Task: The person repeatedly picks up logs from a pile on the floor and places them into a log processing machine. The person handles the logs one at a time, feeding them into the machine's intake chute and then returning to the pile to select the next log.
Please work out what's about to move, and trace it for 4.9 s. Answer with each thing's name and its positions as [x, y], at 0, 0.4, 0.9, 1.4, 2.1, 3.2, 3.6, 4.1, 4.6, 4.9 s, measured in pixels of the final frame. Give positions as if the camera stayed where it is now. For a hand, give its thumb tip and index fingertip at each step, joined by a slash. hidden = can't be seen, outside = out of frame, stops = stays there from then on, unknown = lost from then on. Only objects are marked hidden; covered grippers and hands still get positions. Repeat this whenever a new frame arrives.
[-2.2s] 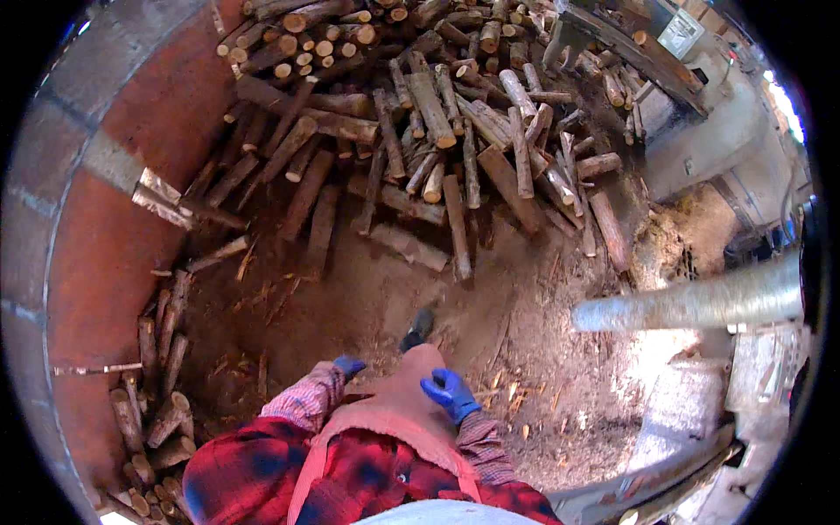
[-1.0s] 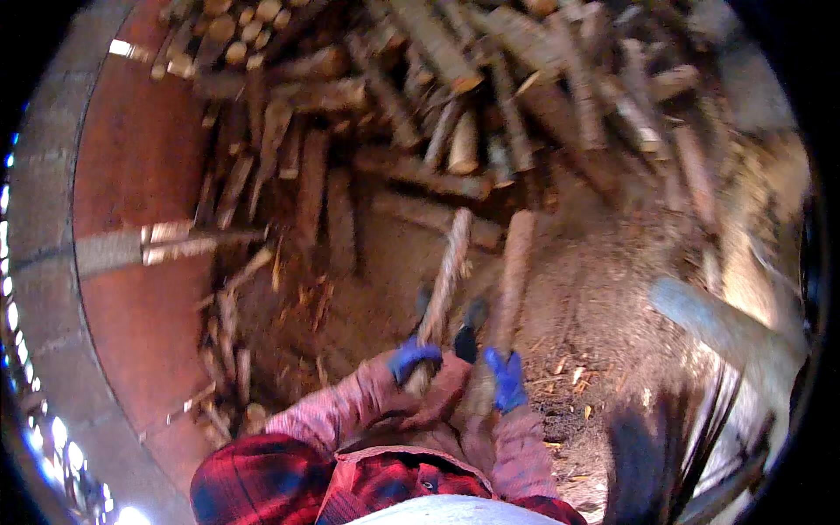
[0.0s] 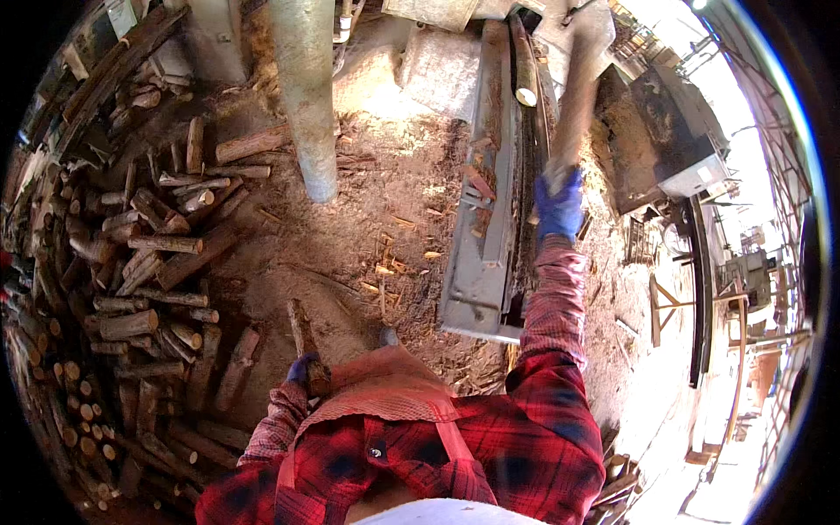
slender rough-barked log: [303, 341] [344, 302] [463, 285] [587, 239] [573, 286] hidden hidden hidden hidden hidden
straight brown log: [575, 105] [535, 158] [558, 132] [558, 132] [558, 132] hidden hidden hidden hidden hidden
thin knobbly log: [174, 298] [174, 298] [174, 298] [174, 298] [174, 298] [174, 298] [176, 289] [167, 309] [254, 280] [308, 271]
long reddish-brown log: [165, 243] [165, 243] [165, 243] [165, 243] [165, 243] [165, 243] [176, 239] [195, 265] [316, 140] [592, 150]
left hand: [312, 351]/[321, 359] [361, 327]/[364, 325] [459, 400]/[430, 376] [558, 320]/[539, 287] [492, 312]/[478, 289] [277, 364]/[285, 376] [211, 290]/[205, 311] [197, 337]/[209, 333] [273, 294]/[287, 301] [307, 291]/[321, 302]
right hand: [537, 180]/[574, 167] [502, 186]/[531, 170] [459, 304]/[439, 300] [600, 331]/[649, 270] [534, 357]/[523, 317] [301, 275]/[306, 276] [207, 240]/[217, 226] [256, 283]/[260, 289] [382, 262]/[438, 215] [528, 254]/[587, 232]

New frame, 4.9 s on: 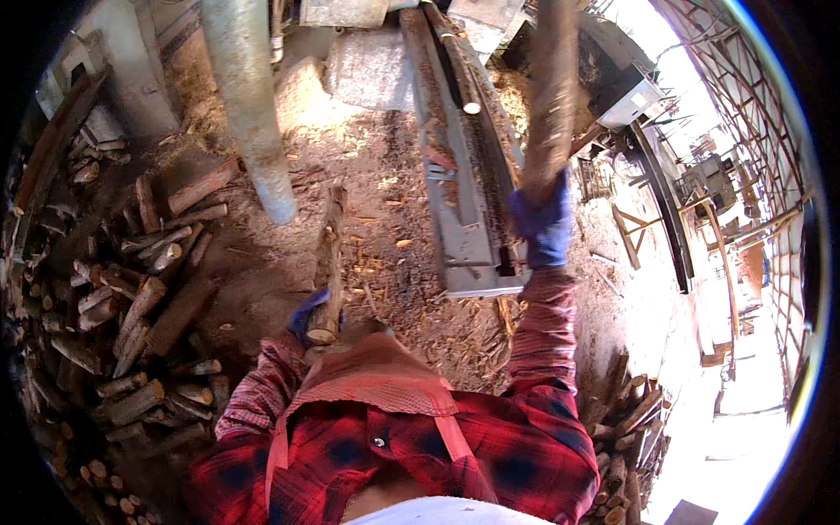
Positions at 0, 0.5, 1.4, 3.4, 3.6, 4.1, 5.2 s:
thin knobbly log: [328, 265] [503, 78] [533, 298] hidden hidden hidden hidden
long reddish-brown log: [551, 98] [520, 150] [537, 140] hidden hidden hidden hidden
dark log with peeling bark: [182, 432] [182, 432] [182, 432] [182, 432] [182, 432] [187, 429] [351, 369]
slim grey-brown log: [203, 397] [203, 397] [203, 397] [203, 397] [203, 397] [198, 390] [426, 235]
left hand: [323, 292]/[337, 299] [478, 137]/[454, 93] [526, 362]/[488, 346] [297, 446]/[306, 445] [253, 440]/[261, 440] [203, 412]/[207, 429] [377, 411]/[358, 380]
right hand: [516, 198]/[558, 167] [491, 205]/[519, 184] [490, 278]/[471, 273] [299, 434]/[290, 415] [260, 421]/[265, 413] [216, 405]/[221, 391] [460, 316]/[445, 301]

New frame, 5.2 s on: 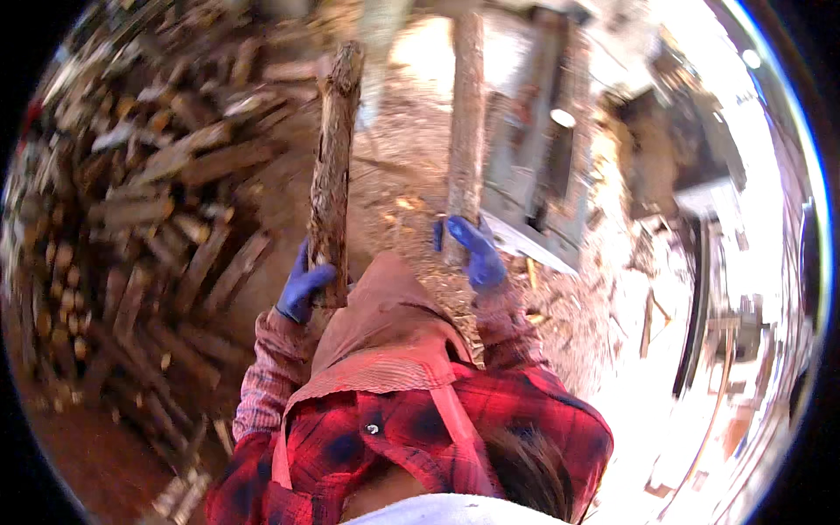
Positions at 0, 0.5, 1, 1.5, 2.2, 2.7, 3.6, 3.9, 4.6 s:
dark log with peeling bark: [333, 173] [617, 169] [596, 138] [598, 140] [616, 124] [616, 124] hidden hidden hidden
slim grey-brown log: [465, 131] [671, 153] [710, 133] [659, 113] [576, 203] [588, 167] [560, 149] [560, 149] hidden
left hand: [329, 269]/[332, 240] [549, 230]/[539, 183] [543, 193]/[525, 154] [548, 183]/[540, 155] [579, 249]/[567, 242] [607, 250]/[599, 203] [408, 283]/[391, 279] [329, 310]/[324, 313] [250, 244]/[252, 245]
right hand: [460, 225]/[452, 211] [637, 211]/[635, 197] [686, 162]/[709, 153] [653, 153]/[664, 136] [593, 231]/[572, 232] [654, 275]/[662, 210] [456, 246]/[430, 216] [305, 244]/[293, 226] [177, 195]/[178, 179]

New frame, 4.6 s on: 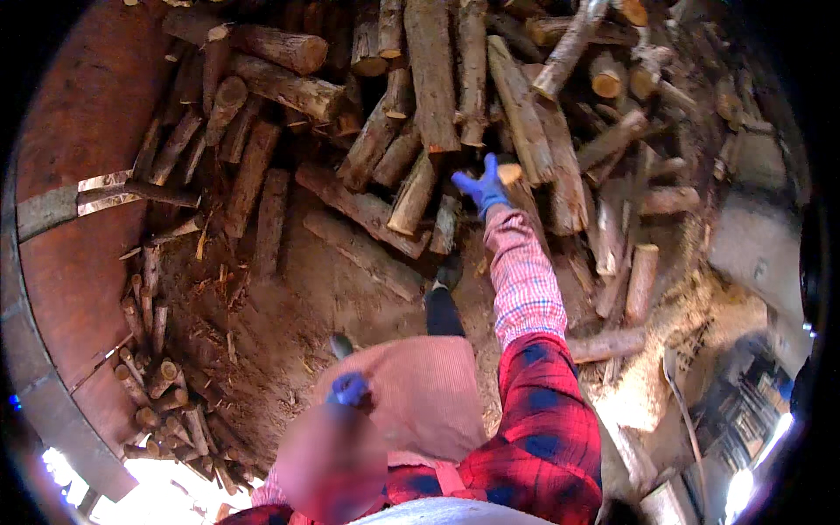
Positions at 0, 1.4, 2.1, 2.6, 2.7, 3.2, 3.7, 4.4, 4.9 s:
long knotty tan log: [472, 72] [475, 512] outside hidden hidden hidden hidden hidden hidden
slim reddish log: [214, 66] [214, 66] [214, 66] [214, 66] [214, 66] [214, 66] [214, 66] [153, 156] [293, 425]
left hand: [367, 390]/[367, 388] outside [370, 524]/[384, 514] [309, 453]/[309, 430] [286, 444]/[289, 422] [192, 321]/[199, 321] [224, 332]/[223, 337] [152, 231]/[165, 227] [287, 448]/[298, 437]
right hand: [454, 178]/[490, 155] outside outside [400, 496]/[429, 484] [332, 458]/[354, 451] [204, 384]/[213, 358] [195, 80]/[219, 55] [125, 191]/[121, 163] [228, 477]/[251, 467]

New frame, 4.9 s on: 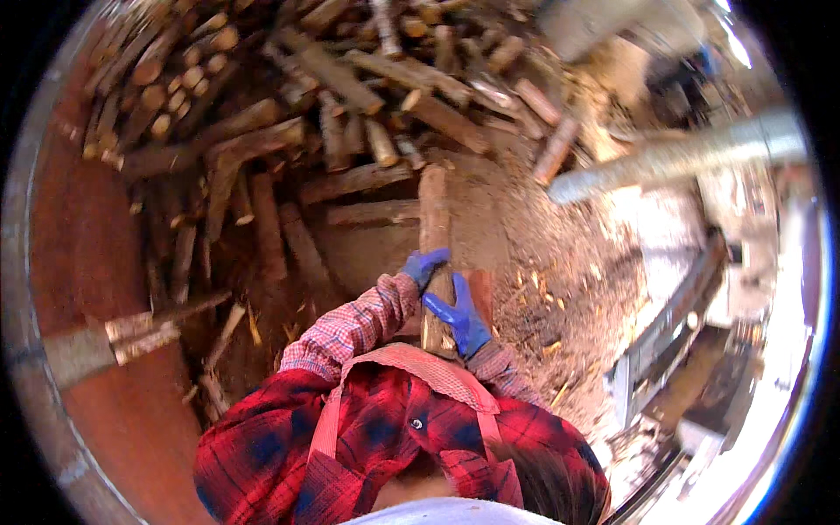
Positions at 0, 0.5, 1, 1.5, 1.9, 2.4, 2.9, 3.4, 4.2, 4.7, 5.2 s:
slim reddish log: [436, 256] [714, 346] [672, 314] hidden hidden hidden hidden hidden hidden hidden hidden
thick brown log: [446, 121] [446, 121] [446, 121] [446, 121] [446, 121] [437, 126] [513, 71] [497, 50] stops
thick curved pale log: [437, 81] [437, 81] [437, 81] [437, 81] [437, 81] [437, 81] [437, 81] [419, 92] [536, 54] stops
smooth pale log: [390, 71] [390, 71] [390, 71] [390, 71] [390, 71] [390, 71] [390, 71] [390, 71] [390, 71] [403, 83] [443, 68]
slim log with pale patch: hidden hidden hidden [483, 90] [483, 90] [483, 90] [483, 90] [483, 90] [483, 90] [479, 86] [509, 77]
left hand: [447, 254]/[446, 258] [683, 371]/[696, 345] [490, 256]/[479, 245] [508, 208]/[502, 210] [426, 144]/[434, 158] [406, 109]/[407, 111] [511, 29]/[522, 35] [433, 113]/[438, 115] [555, 28]/[552, 29] [418, 80]/[409, 89] [450, 73]/[453, 82]
right hand: [431, 299]/[439, 279] [684, 367]/[693, 364] [652, 331]/[665, 334] [587, 226]/[588, 228] [512, 162]/[511, 169] [478, 147]/[475, 155] [580, 103]/[567, 109] [451, 95]/[452, 87] [571, 38]/[568, 42] [490, 104]/[492, 105] [524, 103]/[519, 111]

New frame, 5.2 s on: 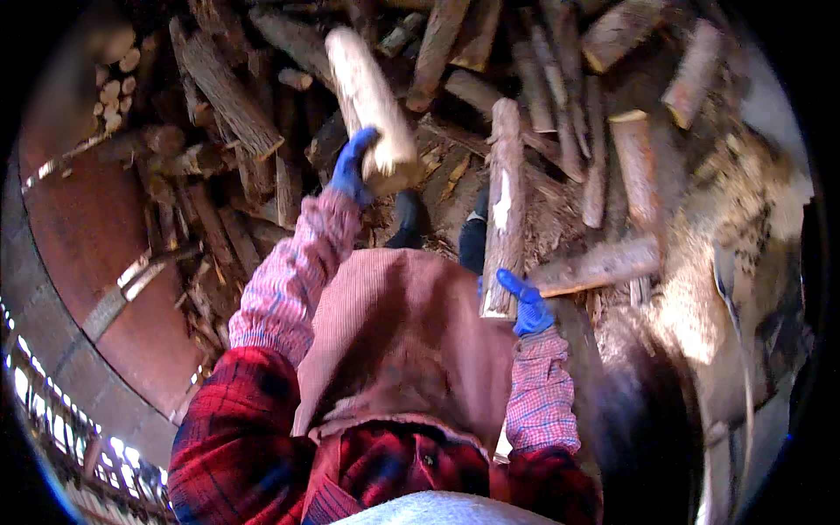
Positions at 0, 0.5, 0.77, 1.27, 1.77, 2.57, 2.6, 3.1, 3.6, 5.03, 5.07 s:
smooth pale log: [371, 108] [460, 462] [452, 480] [473, 463] [482, 514] outside outside hidden hidden hidden hidden
slim log with pale patch: [503, 210] [464, 493] outside outside outside hidden hidden hidden hidden hidden hidden
straight rough brown log: [437, 50] [437, 50] [437, 50] [437, 50] [437, 50] [437, 50] [437, 50] [437, 50] [437, 50] [479, 202] [472, 225]
short knotted log: hidden hidden hidden hidden hidden hidden hidden hidden outside [506, 189] [502, 188]
left hand: [374, 135]/[395, 139] [444, 453]/[454, 439] [448, 470]/[443, 460] [465, 463]/[460, 455] [459, 506]/[471, 488] [425, 467]/[442, 448] [421, 462]/[435, 443] [408, 433]/[408, 415] [440, 337]/[439, 332] [427, 233]/[435, 225] [428, 244]/[439, 238]
right hand: [500, 275]/[495, 265] [428, 468]/[448, 457] [435, 514]/[449, 503] [531, 523]/outside [501, 523]/[513, 515] [493, 515]/[503, 521] [495, 515]/[505, 522] [440, 442]/[470, 431] [473, 368]/[484, 355] [507, 211]/[487, 209] [507, 203]/[487, 204]

